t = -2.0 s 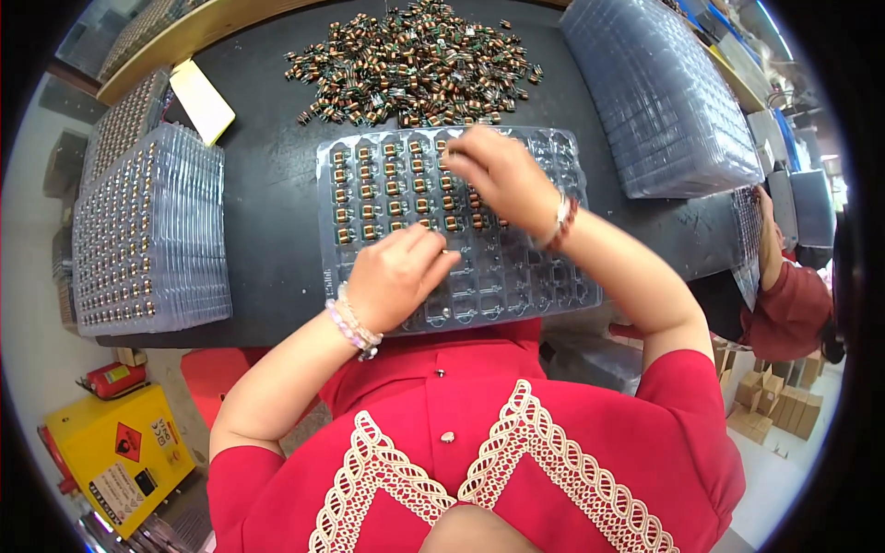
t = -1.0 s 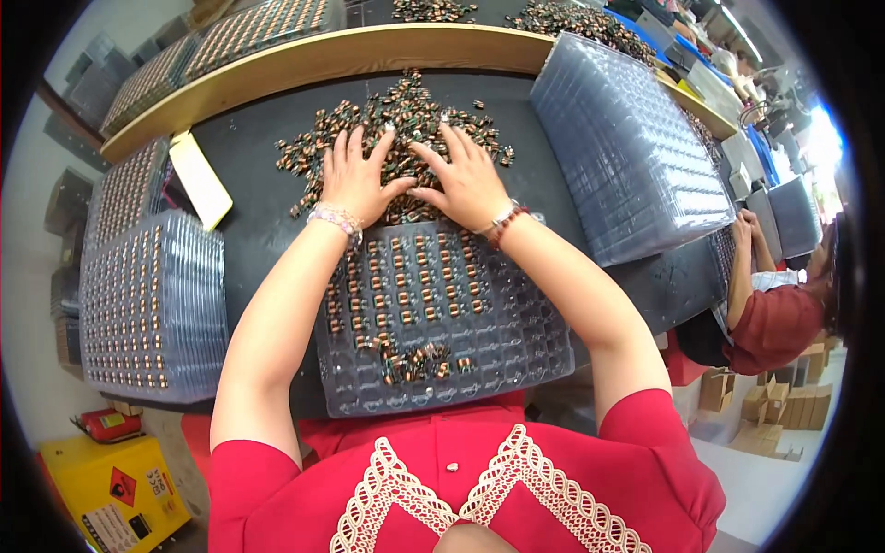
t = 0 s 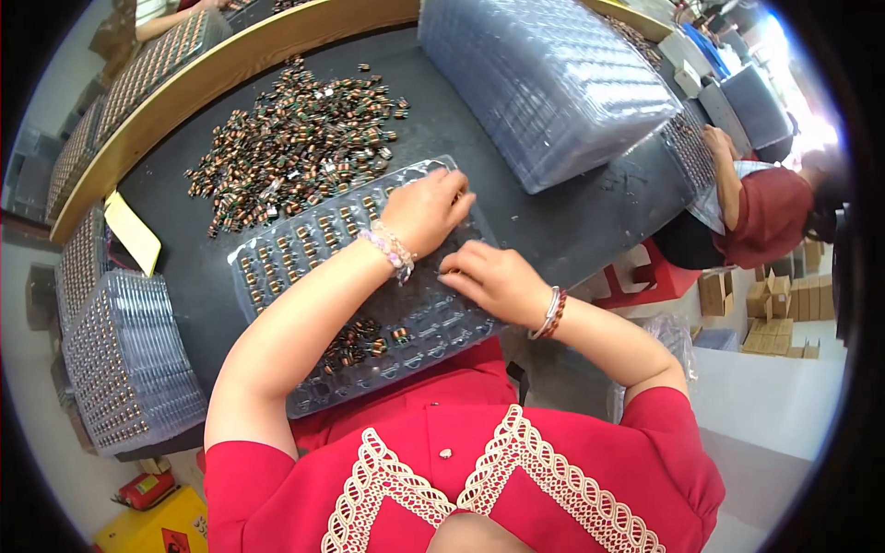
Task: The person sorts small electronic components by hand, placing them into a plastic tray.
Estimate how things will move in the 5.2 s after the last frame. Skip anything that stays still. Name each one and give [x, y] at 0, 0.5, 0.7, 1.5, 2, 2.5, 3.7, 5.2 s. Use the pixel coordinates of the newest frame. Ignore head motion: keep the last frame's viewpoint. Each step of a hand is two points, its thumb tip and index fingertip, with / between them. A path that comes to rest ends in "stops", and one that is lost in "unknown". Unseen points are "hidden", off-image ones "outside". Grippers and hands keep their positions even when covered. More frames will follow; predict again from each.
handful of copper coil components: [445, 202] [399, 292] hidden hidden hidden hidden hidden hidden
handful of copper coil components: hidden hidden hidden [285, 119] [437, 178] [424, 203] hidden hidden
handful of copper coil components: hidden hidden hidden [364, 132] [480, 184] [457, 219] [448, 210] [448, 210]
left hand: [468, 199]/[458, 188] [411, 302]/[417, 277] [382, 249]/[383, 216] [302, 125]/[291, 123] [455, 181]/[448, 178] [429, 207]/[432, 199] [256, 314]/[249, 302] [252, 294]/[250, 287]
right hand: [449, 281]/[450, 268] [444, 288]/[433, 277] [437, 252]/[433, 241] [354, 150]/[349, 132] [466, 186]/[465, 175] [466, 240]/[458, 225] [321, 284]/[311, 264] [337, 316]/[332, 301]

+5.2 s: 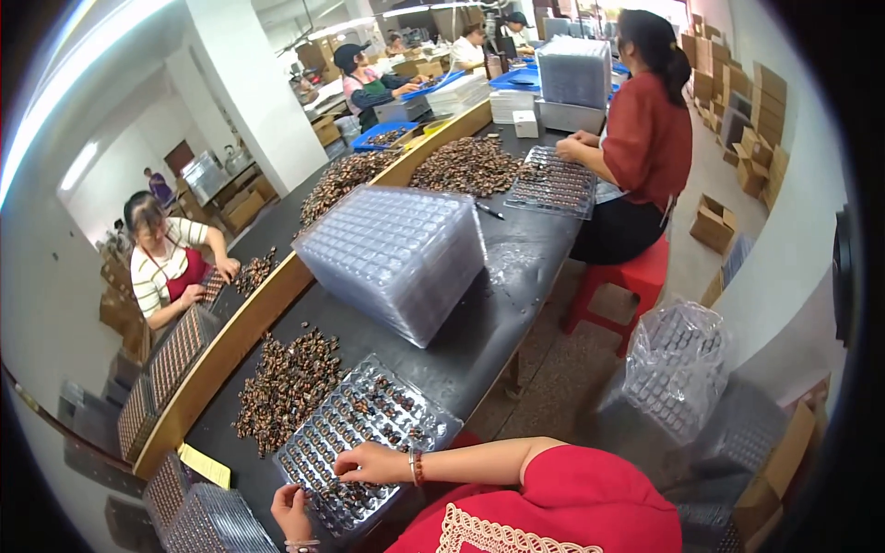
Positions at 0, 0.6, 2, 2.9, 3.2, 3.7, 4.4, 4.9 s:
left hand: [300, 490]/[298, 486] [302, 497]/[297, 494] [334, 516]/[328, 512] [343, 509]/[337, 501] [353, 509]/[345, 500] [337, 506]/[328, 495] [355, 507]/[348, 502] [363, 506]/[358, 502]
right hand: [343, 480]/[340, 474] [349, 451]/[345, 447] [354, 474]/[350, 470] [360, 491]/[353, 487] [370, 495]/[357, 489] [380, 492]/[366, 490] [381, 496]/[365, 494] [375, 469]/[367, 463]

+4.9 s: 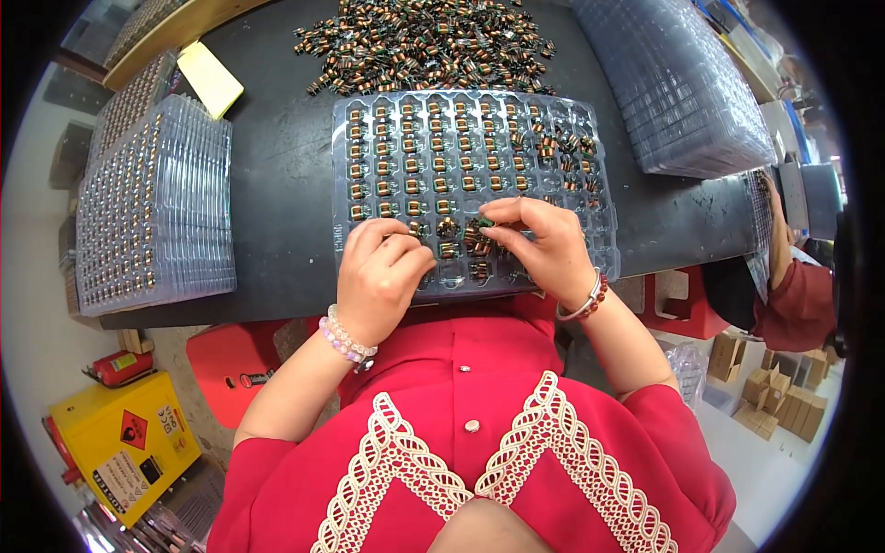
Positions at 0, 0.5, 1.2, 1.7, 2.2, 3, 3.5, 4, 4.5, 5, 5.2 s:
small copper coil component: [484, 221] [472, 202] hidden hidden hidden hidden hidden hidden hidden hidden hidden
small copper coil component: hidden hidden hidden hidden hidden [462, 223] [422, 199] [432, 228] [449, 271] hidden hidden
left hand: [422, 261]/[426, 253] [417, 234]/[416, 224] [348, 229]/[349, 204] [361, 264]/[366, 257] [442, 236]/[438, 226] [462, 233]/[466, 213] [418, 192]/[430, 174] [425, 227]/[427, 209] [442, 267]/[439, 257] [438, 262]/[441, 247] [437, 259]/[443, 245]
right hand: [493, 231]/[492, 216] [482, 220]/[477, 206] [486, 253]/[471, 236] [497, 232]/[489, 218] [509, 210]/[514, 203] [514, 227]/[522, 223] [487, 233]/[475, 220] [498, 244]/[486, 230] [502, 247]/[499, 235] [511, 279]/[508, 270] [511, 272]/[508, 257]

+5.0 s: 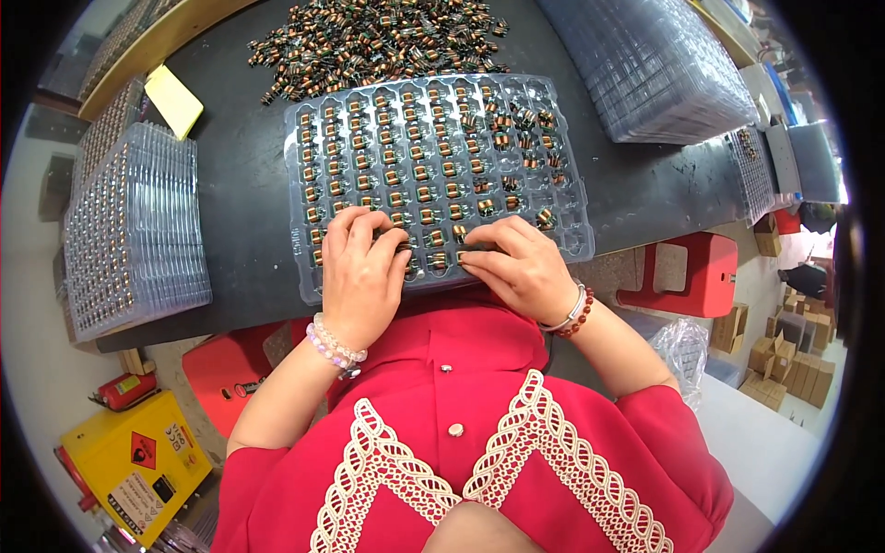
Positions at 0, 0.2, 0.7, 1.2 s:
left hand: [400, 254]/[401, 238] [399, 251]/[402, 235] [381, 248]/[389, 228] [388, 247]/[393, 225]
right hand: [478, 265]/[472, 255] [477, 257]/[471, 242] [447, 253]/[448, 245] [447, 248]/[452, 242]

